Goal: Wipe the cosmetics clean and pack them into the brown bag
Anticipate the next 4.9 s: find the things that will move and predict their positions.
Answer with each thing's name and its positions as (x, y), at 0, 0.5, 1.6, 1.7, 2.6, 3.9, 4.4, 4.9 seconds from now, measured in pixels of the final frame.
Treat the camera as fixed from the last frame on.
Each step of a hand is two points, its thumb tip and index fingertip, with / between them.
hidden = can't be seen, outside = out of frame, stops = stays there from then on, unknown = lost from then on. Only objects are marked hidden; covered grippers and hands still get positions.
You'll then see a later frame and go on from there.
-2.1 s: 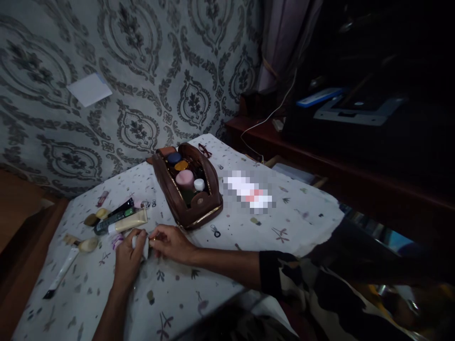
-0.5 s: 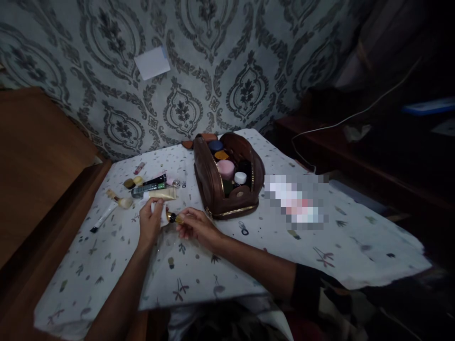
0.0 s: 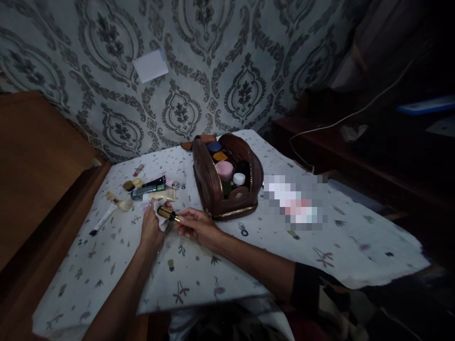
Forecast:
small gold and black cosmetic bottle: (169, 215) (171, 211) (173, 204) (175, 205) (184, 207) (176, 223) (171, 222) (178, 221)
white wipe: (160, 213) (166, 219) (172, 224) (173, 224) (176, 222) (164, 221) (157, 225) (168, 225)
left hand: (157, 196)/(164, 201) (161, 200)/(174, 204) (177, 207)/(177, 218) (178, 208)/(178, 221) (182, 212)/(179, 218) (167, 205)/(166, 216) (162, 200)/(159, 213) (172, 203)/(169, 216)
right hand: (178, 218)/(180, 217) (178, 218)/(180, 217) (175, 219)/(178, 211) (176, 217)/(177, 209) (178, 221)/(179, 211) (178, 234)/(176, 218) (177, 227)/(174, 223) (178, 222)/(173, 219)

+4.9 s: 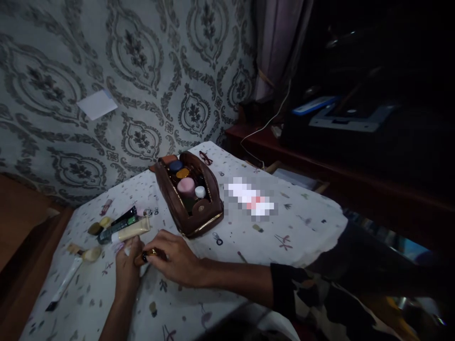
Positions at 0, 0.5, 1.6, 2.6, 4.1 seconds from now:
small gold and black cosmetic bottle: (149, 255) (162, 232) (190, 195) hidden hidden
left hand: (140, 236)/(140, 252) (152, 213)/(153, 203) (166, 212)/(174, 200) stops
right hand: (147, 256)/(141, 254) (163, 232)/(156, 223) (194, 191)/(191, 185) (173, 181)/(169, 181) (164, 175)/(163, 175)

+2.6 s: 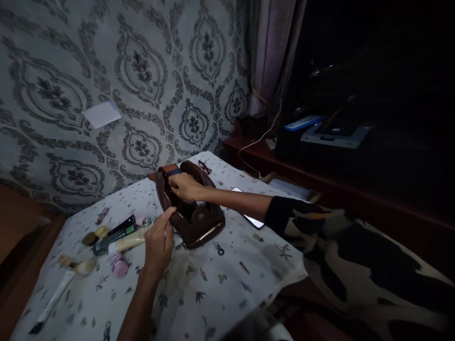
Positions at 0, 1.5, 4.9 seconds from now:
right hand: (175, 190)/(170, 189) (165, 184)/(164, 184) (182, 206)/(185, 210)

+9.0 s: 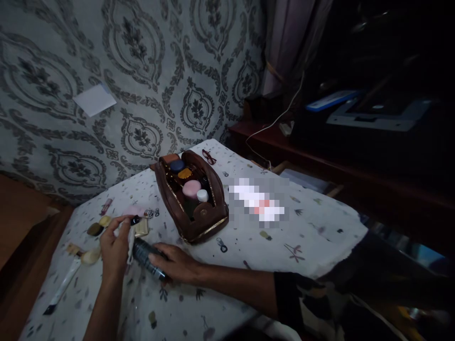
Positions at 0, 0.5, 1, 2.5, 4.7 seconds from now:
dark green bottle with green cap: (148, 260) (142, 263) (144, 255) (135, 256) (134, 255)
white wipe: (129, 246) (109, 262) (122, 261) (117, 263) (116, 262)
left hand: (131, 218)/(134, 219) (119, 226)/(119, 235) (106, 229)/(128, 229) (95, 232)/(121, 240) (103, 230)/(124, 239)
right hand: (147, 256)/(146, 261) (145, 252)/(149, 266) (149, 242)/(149, 260) (136, 282)/(148, 263) (138, 282)/(151, 258)

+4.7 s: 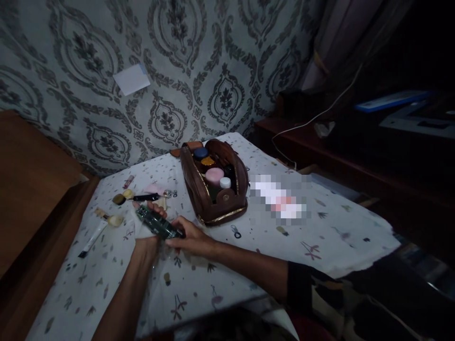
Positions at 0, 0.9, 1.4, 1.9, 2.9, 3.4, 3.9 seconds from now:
dark green bottle with green cap: (158, 224) (155, 227) (162, 215) (162, 216) (159, 215) (163, 209) (163, 212)
white wipe: (142, 227) (142, 229) (153, 222) (154, 224) (152, 224) (157, 224) hidden
left hand: (133, 198)/(150, 210) (141, 200)/(151, 199) (138, 200)/(159, 197) (139, 201)/(157, 202) (138, 200)/(157, 204) (149, 198)/(165, 201) unknown
right hand: (163, 245)/(171, 229) (167, 238)/(165, 236) (172, 224)/(172, 224) (163, 241)/(175, 225) (165, 240)/(175, 226) (169, 228)/(169, 226) (166, 238)/(177, 224)

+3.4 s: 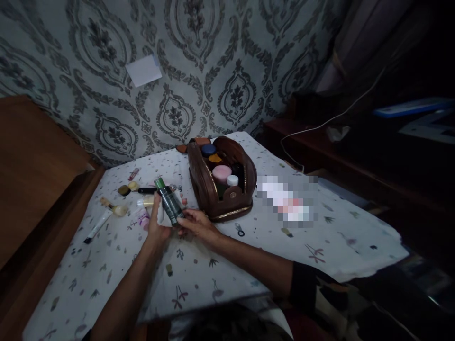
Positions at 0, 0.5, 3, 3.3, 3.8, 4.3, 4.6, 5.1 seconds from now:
dark green bottle with green cap: (169, 202) (169, 205) (189, 224) (185, 230) (195, 212) (217, 209) (213, 225) (229, 216)
white wipe: (163, 216) hidden (165, 226) (169, 220) (181, 248) (183, 247) (185, 246) (189, 240)
right hand: (175, 220)/(174, 219) (171, 230)/(181, 218) (208, 252)/(197, 235) (192, 272)/(184, 260) (202, 249)/(193, 237) (239, 223)/(230, 215) (250, 222)/(238, 215) (255, 214)/(244, 209)

